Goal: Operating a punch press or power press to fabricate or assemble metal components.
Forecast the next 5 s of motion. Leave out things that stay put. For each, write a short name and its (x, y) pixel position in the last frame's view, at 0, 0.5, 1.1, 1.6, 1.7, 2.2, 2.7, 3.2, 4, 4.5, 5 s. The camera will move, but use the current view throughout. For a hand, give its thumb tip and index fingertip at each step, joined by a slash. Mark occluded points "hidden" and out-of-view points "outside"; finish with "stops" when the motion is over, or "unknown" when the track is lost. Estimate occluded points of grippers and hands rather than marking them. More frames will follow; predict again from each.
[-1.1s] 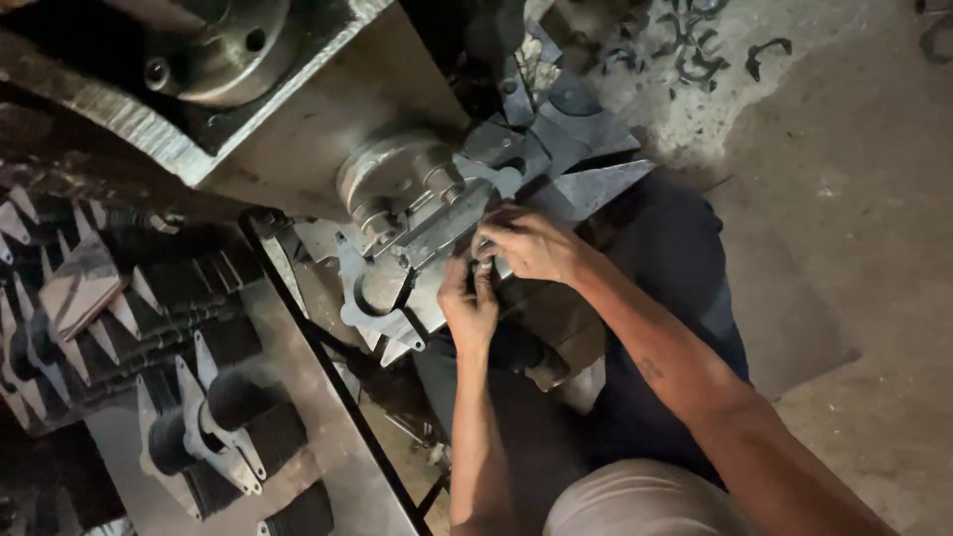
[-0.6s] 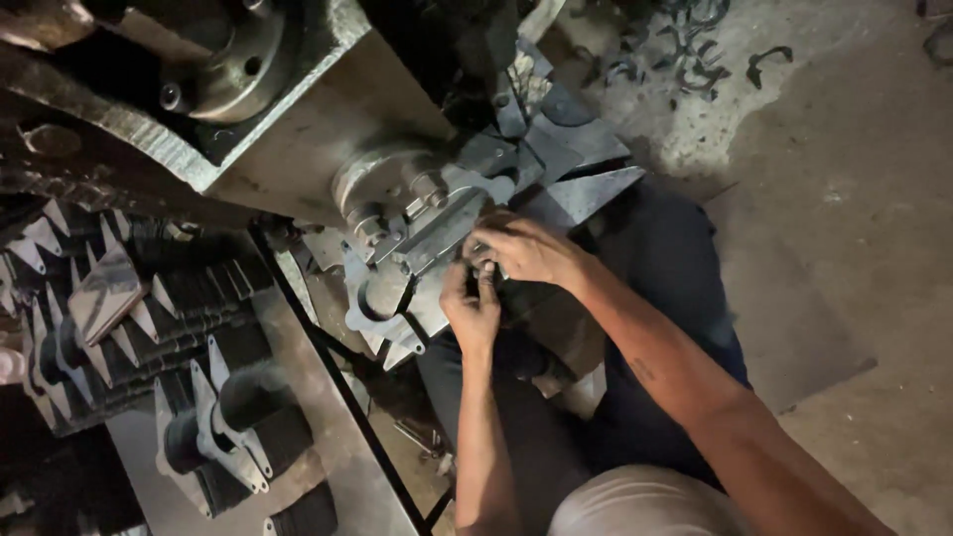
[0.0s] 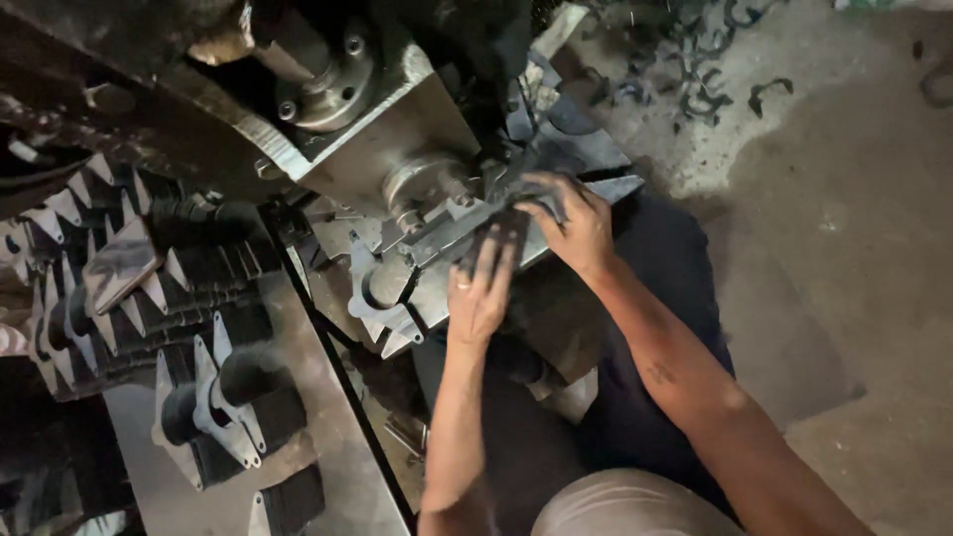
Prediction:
flat metal bracket plate with curved cutout: (509, 197) (449, 208) (469, 209) (475, 222) (473, 223) (579, 158) hidden hidden hidden hidden hidden
flat metal bracket plate with curved cutout: (362, 305) (362, 305) (362, 305) (362, 305) (362, 305) (354, 300) (440, 283) (430, 265) (457, 252) (446, 258) (494, 204)
left hand: (497, 267)/(498, 239) (446, 252)/(421, 259) (446, 262)/(438, 265) (444, 263)/(440, 262) (431, 274)/(407, 266) (353, 300)/(340, 317) (443, 272)/(456, 286) (445, 274)/(456, 283) (454, 281)/(420, 270) (450, 270)/(453, 264) (477, 280)/(473, 284)
right hand: (523, 203)/(532, 173) (498, 238)/(490, 208) (511, 221)/(512, 204) (504, 217)/(516, 199) (496, 224)/(515, 187) (607, 144)/(599, 173) (493, 289)/(498, 303) (481, 265)/(484, 277) (518, 233)/(529, 255) (498, 283)/(490, 291) (482, 271)/(468, 252)

